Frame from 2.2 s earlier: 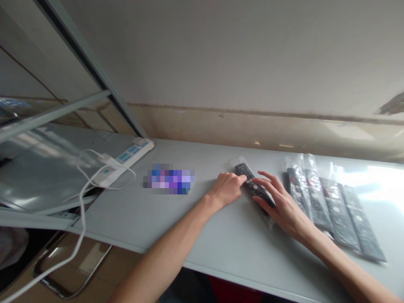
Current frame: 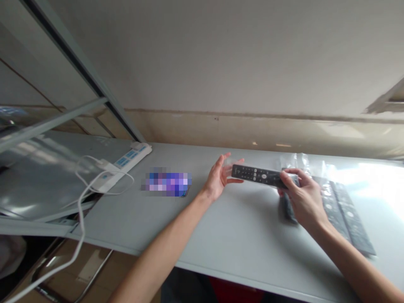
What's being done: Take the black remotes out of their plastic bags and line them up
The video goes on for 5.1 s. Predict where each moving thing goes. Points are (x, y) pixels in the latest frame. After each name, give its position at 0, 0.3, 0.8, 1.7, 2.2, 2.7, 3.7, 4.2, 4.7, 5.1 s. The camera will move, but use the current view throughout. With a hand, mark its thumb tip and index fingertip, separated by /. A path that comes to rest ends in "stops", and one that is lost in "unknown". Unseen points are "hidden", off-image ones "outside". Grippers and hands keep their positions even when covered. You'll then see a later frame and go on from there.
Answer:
black remote control: (261, 177) (258, 171) (259, 169) (237, 192) (233, 198) (232, 202) (228, 200) stops
black remote control: (292, 200) (292, 200) (292, 200) (292, 200) (292, 200) (292, 200) (292, 200) (292, 200) (285, 195) (289, 177)
clear plastic bag: (258, 176) (256, 170) (289, 155) (254, 171) (247, 172) (240, 173) stops
clear plastic bag: (291, 195) (291, 195) (291, 195) (291, 195) (291, 195) (291, 195) (291, 195) (291, 195) (285, 192) (288, 171)
left hand: (227, 157)/(231, 156) (236, 164)/(233, 156) (239, 166)/(240, 165) (255, 185)/(247, 162) (241, 182)/(240, 172) (246, 183)/(243, 172) (243, 190)/(244, 174) (240, 188)/(242, 172) (245, 183)/(245, 176) (247, 175)/(251, 175)
right hand: (280, 172)/(281, 174) (284, 168)/(283, 172) (317, 137)/(322, 137) (282, 170)/(295, 158) (269, 176)/(272, 161) (267, 180)/(259, 166) (255, 190)/(250, 175) (263, 183)/(258, 171) (281, 179)/(281, 175) (283, 175)/(287, 158)

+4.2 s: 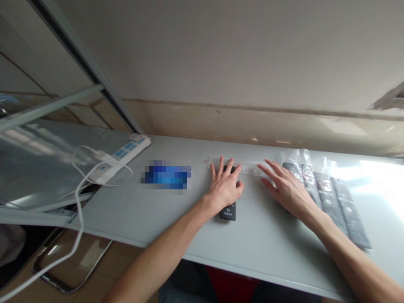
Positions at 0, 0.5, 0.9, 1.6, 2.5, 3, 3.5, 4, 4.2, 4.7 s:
black remote control: (230, 194) (230, 194) (230, 194) (230, 194) (230, 194) (230, 194) (230, 194) (230, 194) (230, 194) (233, 203)
black remote control: (295, 186) (290, 189) (298, 168) (265, 165) (247, 158) (253, 185) (246, 194) (243, 195) (243, 195) (248, 206)
clear plastic bag: (294, 182) (289, 185) (297, 162) (258, 163) (355, 114) (274, 150) (270, 164) (266, 164) (261, 165) (250, 160)
left hand: (240, 182)/(243, 166) (246, 177)/(246, 170) (249, 169)/(252, 168) (245, 163)/(245, 153) (235, 156)/(236, 153) (254, 173)/(240, 146) (245, 183)/(250, 175) (252, 186)/(256, 179) (254, 189)/(255, 177) (256, 189)/(256, 182)
right hand: (264, 178)/(259, 166) (282, 174)/(282, 170) (285, 170)/(290, 153) (283, 165)/(281, 154) outside/(399, 90) (293, 161)/(309, 149) (300, 162)/(314, 153) (294, 163)/(304, 154) (286, 164)/(294, 154) (270, 171)/(276, 152)

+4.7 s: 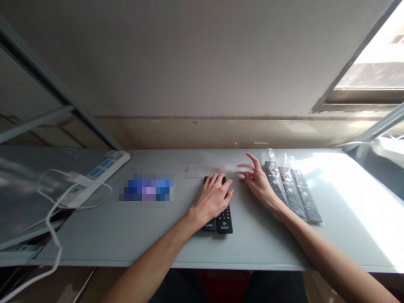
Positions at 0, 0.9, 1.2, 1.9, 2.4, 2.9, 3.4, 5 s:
black remote control: (276, 185) (276, 185) (276, 185) (276, 185) (276, 185) (274, 185) (246, 155) (213, 173)
clear plastic bag: (224, 165) (231, 158) (227, 166) (220, 169) stops
clear plastic bag: (275, 180) (275, 180) (275, 180) (275, 180) (275, 180) (273, 180) (241, 147) hidden
left hand: (232, 190)/(233, 183) (219, 172)/(217, 161) (201, 171)/(208, 147) (195, 179)/(207, 163) (203, 170)/(206, 161) (203, 168)/(205, 159) (222, 174)/(226, 166) (210, 182)/(219, 165)
right hand: (243, 172)/(246, 155) (253, 165)/(259, 147) (245, 167)/(249, 150) (242, 172)/(233, 159) (237, 175)/(229, 173) (267, 185)/(270, 172) (246, 167)/(257, 149) unknown

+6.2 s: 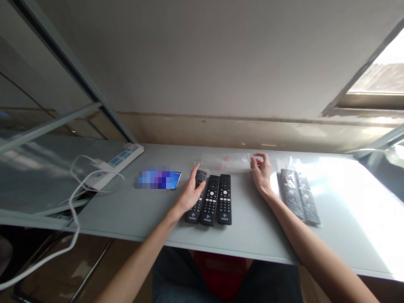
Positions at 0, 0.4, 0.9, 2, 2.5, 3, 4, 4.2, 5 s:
clear plastic bag: (229, 162) (226, 161) (225, 165) (224, 167) (226, 159) (225, 162) (225, 163) (224, 166) (224, 168)
left hand: (204, 182)/(200, 164) (202, 181)/(204, 170) (203, 159)/(209, 156) (210, 166)/(206, 154) (206, 161)/(207, 149) (213, 164)/(210, 160) (204, 162)/(204, 153) (204, 163)/(204, 152) (204, 162)/(210, 158)
right hand: (251, 157)/(255, 157) (252, 156)/(255, 153) (244, 163)/(244, 158) (244, 167)/(243, 163) (244, 162)/(248, 156) (242, 164)/(243, 163) (244, 164)/(248, 152) (243, 166)/(247, 152) (249, 171)/(244, 159)

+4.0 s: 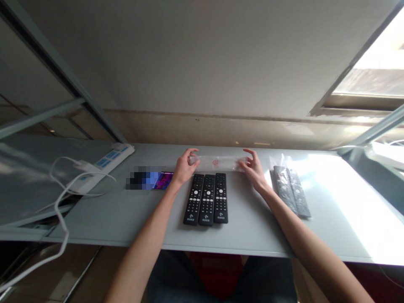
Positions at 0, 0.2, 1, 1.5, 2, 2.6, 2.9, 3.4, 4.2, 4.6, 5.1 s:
black remote control: (284, 190) (284, 190) (284, 190) (281, 187) (265, 164) (209, 162) (208, 159) (216, 158) (207, 154) (191, 153) (195, 154)
clear plastic bag: (283, 186) (283, 186) (283, 186) (281, 183) (263, 158) (200, 159) (198, 157) (211, 158) (253, 126) (223, 164) (220, 164)
left hand: (199, 161)/(199, 152) (199, 162)/(199, 151) (198, 161)/(205, 157) (203, 163)/(211, 161) (211, 163)/(217, 161) (209, 158)/(212, 149) (201, 152)/(213, 150) (195, 151)/(201, 151) (202, 154)/(203, 157) (195, 151)/(196, 150) (201, 154)/(201, 153)
right hand: (239, 162)/(242, 150) (238, 164)/(242, 150) (244, 170)/(239, 158) (278, 192)/(278, 178) (270, 177)/(265, 160) (233, 161)/(233, 155) (229, 163)/(227, 171) (238, 158)/(238, 163) (283, 107)/(286, 108) (243, 158)/(254, 151) (240, 158)/(248, 148)

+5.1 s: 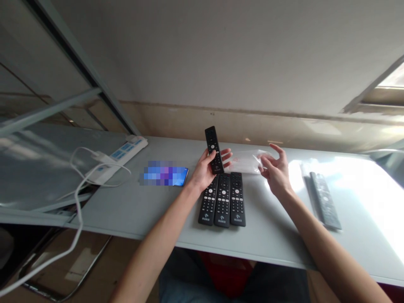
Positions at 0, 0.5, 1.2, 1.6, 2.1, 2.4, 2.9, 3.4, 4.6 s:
black remote control: (214, 151) (215, 154) (216, 155) (213, 156) (233, 163) (241, 172) (255, 196) (251, 202) (249, 201)
clear plastic bag: (242, 163) (240, 163) (234, 164) (229, 161) stops
left hand: (219, 150)/(218, 149) (220, 154)/(217, 153) (219, 154)/(216, 152) (216, 154)/(213, 153) (237, 163)/(235, 161) (242, 170)/(238, 169) (245, 191)/(229, 189) (241, 188)/(229, 189) (230, 178)/(224, 183)
right hand: (261, 157)/(269, 146) (258, 164)/(256, 150) (244, 171)/(239, 157) (241, 173)/(236, 161) (247, 165)/(238, 168) (246, 165)/(244, 169) (254, 186)/(261, 193) (250, 191)/(262, 204) (242, 188)/(259, 203)

